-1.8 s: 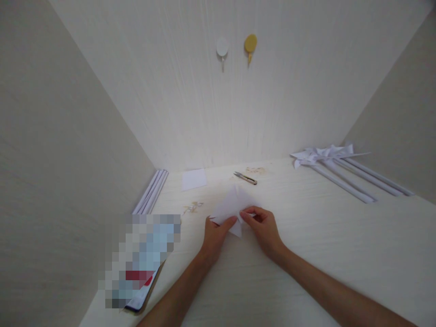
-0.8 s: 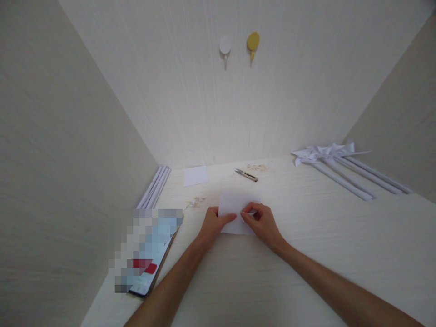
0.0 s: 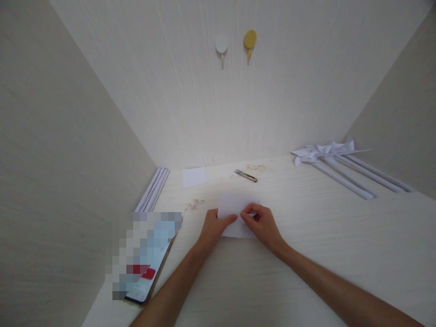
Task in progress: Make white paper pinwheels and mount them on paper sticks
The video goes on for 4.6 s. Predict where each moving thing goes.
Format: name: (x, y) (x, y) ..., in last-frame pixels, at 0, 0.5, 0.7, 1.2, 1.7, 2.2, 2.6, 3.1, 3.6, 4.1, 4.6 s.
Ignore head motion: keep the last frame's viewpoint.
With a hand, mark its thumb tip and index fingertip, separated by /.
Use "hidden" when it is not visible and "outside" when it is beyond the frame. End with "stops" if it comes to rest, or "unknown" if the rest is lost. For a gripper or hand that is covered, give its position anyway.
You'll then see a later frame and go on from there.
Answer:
white paper square folded into a pinwheel: (238, 213) (235, 212) (227, 208) (231, 210) (233, 213) (223, 206) (226, 205) (226, 205) (229, 205) (231, 206) (233, 207)
left hand: (238, 216)/(236, 215) (234, 213)/(232, 210) (228, 207)/(226, 205) (235, 211)/(232, 208) (236, 213)/(233, 205) (221, 206)/(216, 199) (226, 206)/(224, 205) (228, 207)/(226, 205) (230, 208)/(229, 205) (232, 208)/(232, 206) (233, 209)/(232, 205)
right hand: (242, 214)/(244, 218) (241, 213)/(242, 206) (239, 212)/(251, 190) (240, 211)/(247, 198) (241, 212)/(247, 199) (242, 225)/(234, 218) (235, 216)/(236, 218) (241, 206)/(240, 210) (236, 213)/(237, 220) (237, 209)/(240, 219) (238, 208)/(241, 218)

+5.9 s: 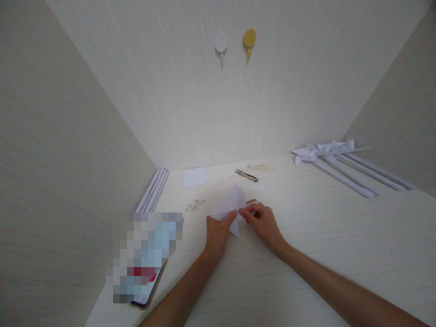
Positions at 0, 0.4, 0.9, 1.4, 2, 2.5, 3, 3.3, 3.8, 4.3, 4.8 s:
white paper square folded into a pinwheel: (234, 207) (234, 207) (234, 207) (236, 206) (229, 204) (236, 208) (242, 226) (244, 229) (227, 208) (227, 208) (234, 207)
left hand: (235, 210)/(234, 207) (235, 210)/(234, 207) (235, 210)/(233, 205) (236, 212)/(234, 210) (231, 209)/(231, 207) (236, 212)/(235, 208) (242, 221)/(243, 215) (243, 223)/(243, 216) (226, 205)/(222, 201) (225, 205)/(222, 201) (233, 209)/(233, 208)
right hand: (239, 209)/(242, 218) (240, 209)/(244, 219) (240, 210)/(243, 219) (239, 210)/(242, 219) (239, 213)/(251, 199) (241, 209)/(251, 195) (245, 220)/(243, 193) (246, 220)/(242, 194) (247, 205)/(241, 194) (240, 224)/(236, 218) (237, 212)/(240, 216)

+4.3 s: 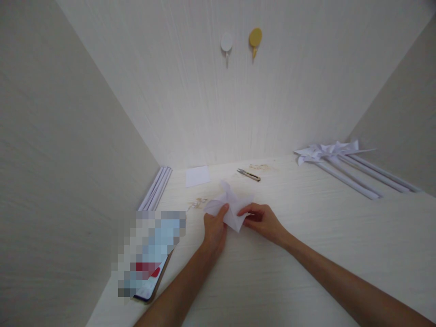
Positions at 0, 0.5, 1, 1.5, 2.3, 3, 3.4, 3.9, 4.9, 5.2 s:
white paper square folded into a pinwheel: (230, 206) (237, 206) (239, 206) (239, 206) (240, 207) (245, 222) (249, 229) (232, 205) (235, 203) (236, 203)
left hand: (228, 204)/(225, 200) (236, 208)/(236, 207) (238, 208)/(238, 207) (238, 209)/(238, 208) (239, 210)/(238, 207) (240, 212)/(244, 217) (247, 224)/(249, 221) (230, 205)/(231, 203) (235, 207)/(235, 206) (237, 208)/(238, 207)
right hand: (242, 222)/(239, 217) (240, 210)/(243, 215) (240, 209)/(244, 216) (241, 208)/(244, 215) (243, 208)/(257, 201) (248, 216)/(250, 197) (248, 222)/(244, 198) (251, 207)/(252, 185) (241, 209)/(243, 216) (241, 207)/(243, 215)

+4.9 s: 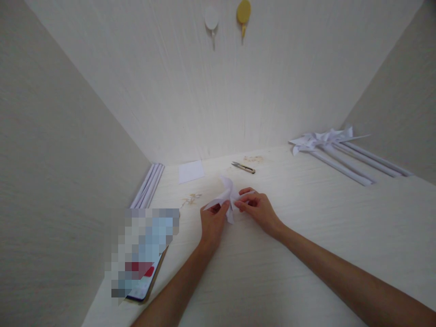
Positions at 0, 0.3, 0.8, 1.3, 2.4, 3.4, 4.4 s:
white paper square folded into a pinwheel: (229, 197) (230, 197) (231, 197) (232, 197) (249, 222) (243, 293) (212, 191)
small metal pin: hidden hidden hidden hidden hidden (190, 199) (240, 190)
left hand: (230, 201)/(229, 200) (231, 202)/(233, 201) (232, 203)/(233, 201) (233, 203)/(234, 207) (246, 223)/(247, 216) (225, 294)/(240, 283) (212, 192)/(211, 194)
right hand: (235, 203)/(238, 210) (235, 201)/(238, 209) (235, 200)/(239, 209) (235, 201)/(239, 208) (255, 187)/(260, 183) (193, 202)/(192, 202) (242, 187)/(244, 186)

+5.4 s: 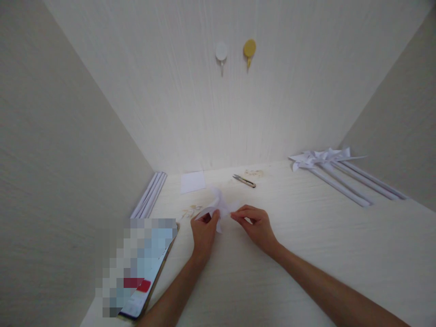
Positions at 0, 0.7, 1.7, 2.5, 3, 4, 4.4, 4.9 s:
white paper square folded into a pinwheel: (219, 210) (226, 209) (227, 209) (225, 208) (226, 208) (227, 210) (228, 209) (230, 207)
left hand: (218, 210)/(219, 211) (225, 216)/(227, 222) (225, 215)/(227, 221) (223, 215)/(225, 221) (225, 215)/(228, 219) (223, 219)/(228, 215) (225, 216)/(230, 213) (221, 217)/(233, 213)

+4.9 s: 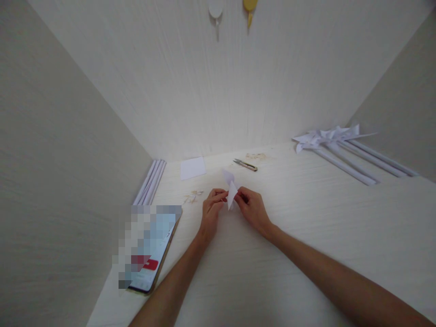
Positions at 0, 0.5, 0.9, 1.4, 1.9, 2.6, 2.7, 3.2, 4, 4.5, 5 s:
white paper square folded into a pinwheel: (232, 191) (225, 195) (227, 196) (225, 196) (226, 192) stops
left hand: (223, 201)/(234, 196) (220, 193)/(223, 200) (225, 195)/(228, 196) (218, 194)/(218, 202) (225, 197)/(228, 195) stops

